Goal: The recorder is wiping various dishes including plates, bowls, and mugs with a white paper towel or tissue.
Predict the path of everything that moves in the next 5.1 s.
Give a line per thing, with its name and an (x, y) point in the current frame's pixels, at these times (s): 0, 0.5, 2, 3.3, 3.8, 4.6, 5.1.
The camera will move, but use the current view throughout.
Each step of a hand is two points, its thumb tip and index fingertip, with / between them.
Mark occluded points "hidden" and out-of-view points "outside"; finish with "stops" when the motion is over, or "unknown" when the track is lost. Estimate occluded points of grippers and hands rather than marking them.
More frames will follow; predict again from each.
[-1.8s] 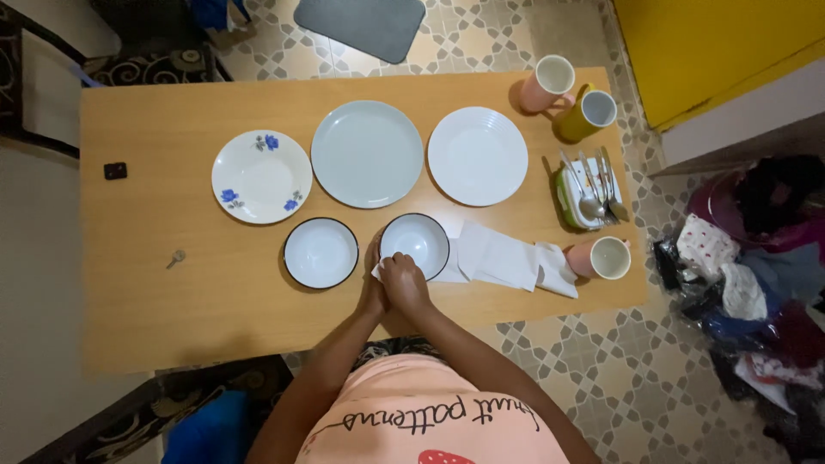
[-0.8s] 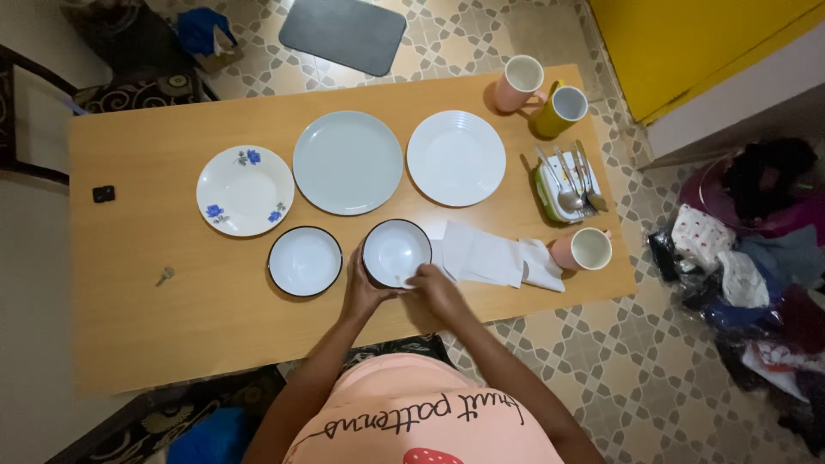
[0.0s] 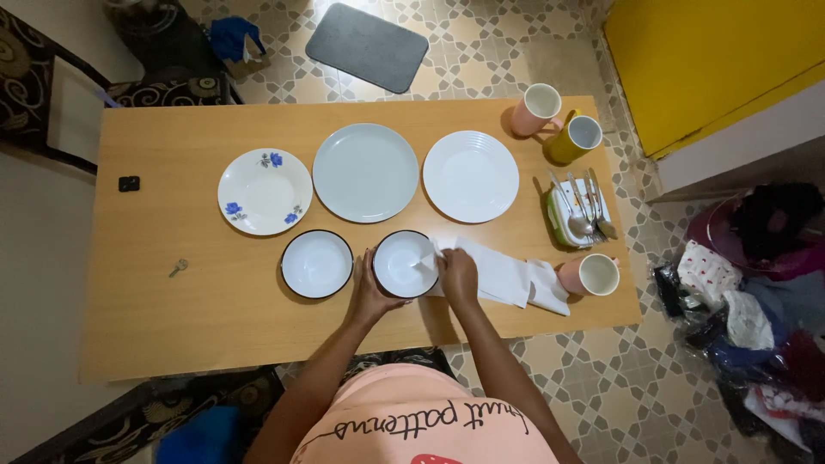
crumpled white tissue: (432, 255) (377, 256) (388, 284) (443, 265) (437, 242) (391, 303) (387, 250)
left hand: (411, 305)/(370, 247) (409, 309)/(365, 248) (398, 291)/(369, 247) (419, 307)/(388, 247) (419, 309)/(390, 248) (404, 288)/(385, 249) (420, 302)/(385, 248)
right hand: (439, 258)/(441, 256) (388, 246)/(377, 251) (400, 292)/(396, 292) (448, 269)/(452, 272) (454, 252)/(450, 237) (400, 302)/(400, 298) (391, 245)/(396, 242)

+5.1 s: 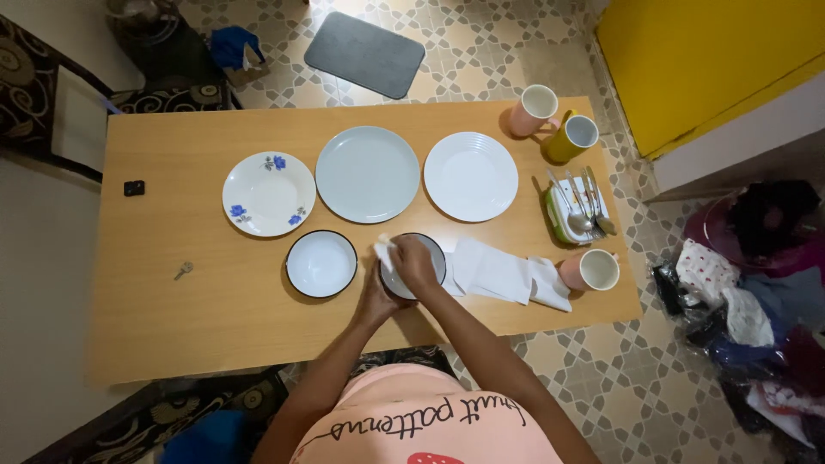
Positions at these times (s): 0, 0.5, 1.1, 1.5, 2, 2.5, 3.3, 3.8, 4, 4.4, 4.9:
crumpled white tissue: (384, 251) (404, 231) (427, 279) (429, 277) (446, 264) (450, 247) (448, 262) (568, 321) (607, 305) (587, 260) (622, 277)
pink mug: (590, 271) (590, 271) (590, 271) (590, 271) (590, 271) (590, 271) (590, 271) (590, 271) (590, 271) (619, 276) (651, 289)
left hand: (418, 303)/(382, 249) (420, 306)/(382, 249) (415, 297)/(375, 246) (414, 298)/(369, 248) (358, 321)/(349, 291) (271, 261)/(269, 254) (270, 272)/(265, 270) (440, 285)/(435, 269) (535, 302)/(517, 263) (600, 299)/(571, 256) (610, 318)/(594, 258)
right hand: (388, 246)/(393, 243) (407, 241)/(405, 237) (435, 274)/(441, 281) (434, 276)/(443, 283) (446, 270)/(455, 276) (454, 245)/(446, 240) (457, 261)/(452, 258) (567, 328)/(576, 311) (617, 310)/(616, 298) (593, 260)/(585, 255) (634, 276)/(621, 266)

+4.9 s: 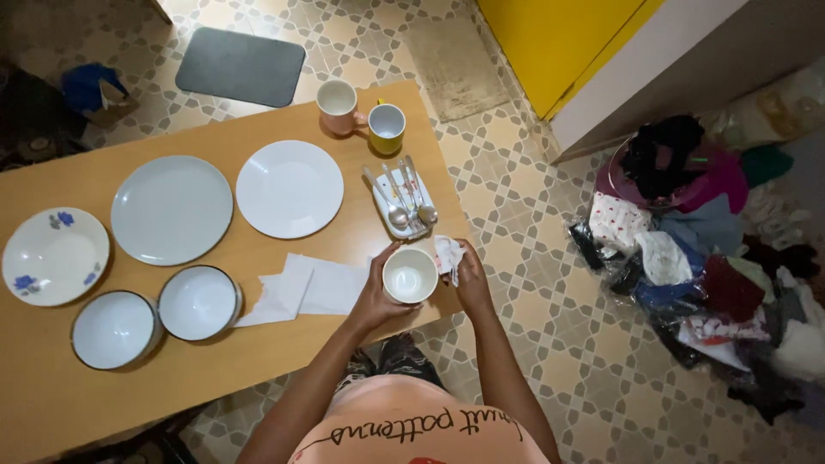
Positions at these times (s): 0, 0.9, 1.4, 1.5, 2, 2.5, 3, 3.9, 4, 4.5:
crumpled white tissue: (449, 256) (323, 295) (353, 258) (353, 261) (352, 281) (372, 272) (363, 294) (356, 265) (359, 271) (335, 317)
pink mug: (410, 276) (332, 268) (336, 293) (339, 288) (345, 300) (343, 289) (330, 274) stops
left hand: (422, 307)/(394, 246) (358, 295)/(330, 253) (371, 316)/(337, 258) (369, 315)/(336, 258) (363, 327)/(346, 262) (361, 316)/(338, 260) (353, 298)/(316, 250) (359, 306)/(323, 253) (360, 306)/(324, 254) (351, 296)/(314, 250)
right hand: (459, 254)/(446, 246) (330, 301)/(325, 288) (364, 242)/(366, 241) (357, 243)/(361, 235) (348, 272)/(343, 261) (376, 261)/(375, 251) (369, 284)/(375, 265) (379, 279)/(356, 262) (378, 280)/(367, 255) (345, 307)/(354, 270)

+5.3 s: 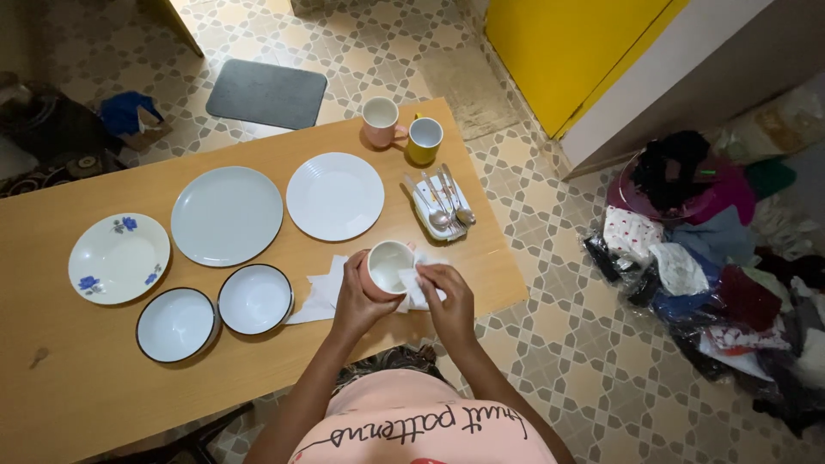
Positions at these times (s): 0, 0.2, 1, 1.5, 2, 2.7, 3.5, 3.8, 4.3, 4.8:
crumpled white tissue: (418, 285) (429, 298) (373, 291) (433, 279) (452, 302) (504, 297) (508, 256) (495, 259) (512, 281) (462, 263)
pink mug: (388, 271) (388, 270) (402, 298) (401, 284) (403, 288) (475, 281) (484, 273) (484, 272) (489, 272) (475, 273)
left hand: (405, 299)/(365, 253) (404, 299)/(364, 254) (402, 322)/(382, 270) (414, 316)/(385, 263) (411, 325)/(389, 270) (475, 309)/(466, 262) (500, 300)/(462, 248) (502, 290)/(476, 255) (505, 294)/(479, 254) (480, 298)/(470, 275)
right hand: (422, 279)/(419, 266) (427, 299)/(422, 292) (396, 298)/(383, 293) (436, 278)/(429, 266) (472, 294)/(478, 266) (506, 289)/(503, 271) (516, 256)/(513, 248) (503, 264)/(499, 252) (516, 279)/(516, 272) (464, 262)/(459, 257)

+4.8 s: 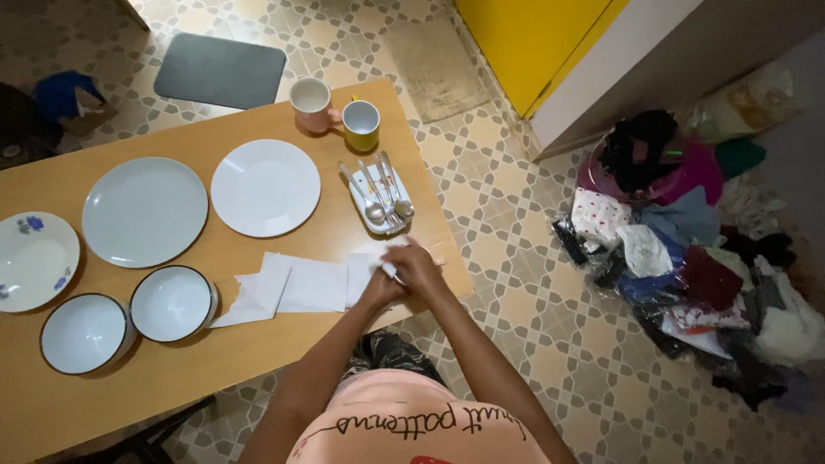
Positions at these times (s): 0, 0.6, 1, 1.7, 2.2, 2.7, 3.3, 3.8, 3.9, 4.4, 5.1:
crumpled white tissue: (389, 259) (414, 250) (426, 262) (413, 249) (382, 278) (395, 259) (392, 253) (424, 258) (425, 265) (422, 280) (414, 287)
left hand: (414, 293)/(408, 269) (418, 293)/(403, 248) stops
right hand: (392, 258)/(386, 253) (419, 256)/(418, 247) (425, 273)/(427, 266) (422, 250)/(420, 243) (385, 275)/(381, 278) (403, 273)/(395, 267) (397, 255)/(391, 249) (429, 265)/(427, 252) (429, 277)/(431, 259) (428, 286)/(436, 267) (420, 289)/(425, 280)

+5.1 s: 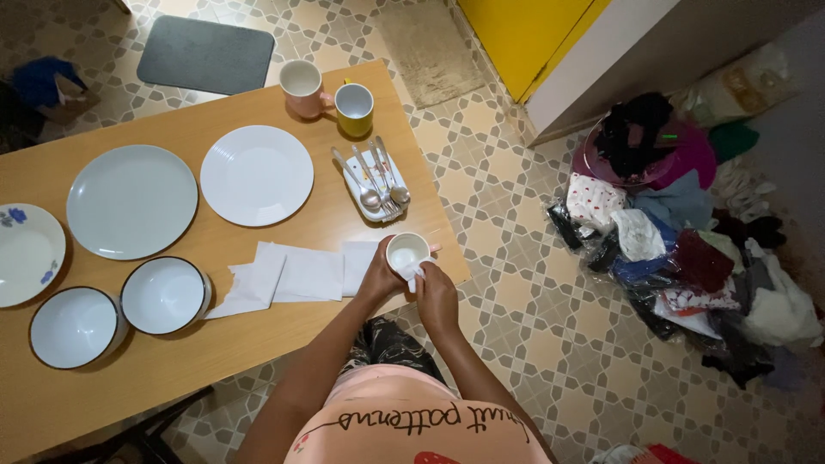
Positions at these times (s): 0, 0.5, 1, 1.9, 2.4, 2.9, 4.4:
crumpled white tissue: (411, 273) (383, 263) (378, 233) (383, 262) (406, 279) (427, 265) (402, 239)
left hand: (419, 282)/(400, 237) (409, 262)/(398, 236) (410, 258)/(395, 237) (399, 264)/(399, 248) (417, 265)/(401, 237) (422, 281)/(399, 236) (420, 278)/(399, 236)
right hand: (417, 276)/(422, 267) (390, 273)/(395, 270) (383, 241)/(387, 236) (392, 261)/(382, 256) (409, 287)/(400, 282) (432, 272)/(424, 264) (404, 233)/(409, 230)

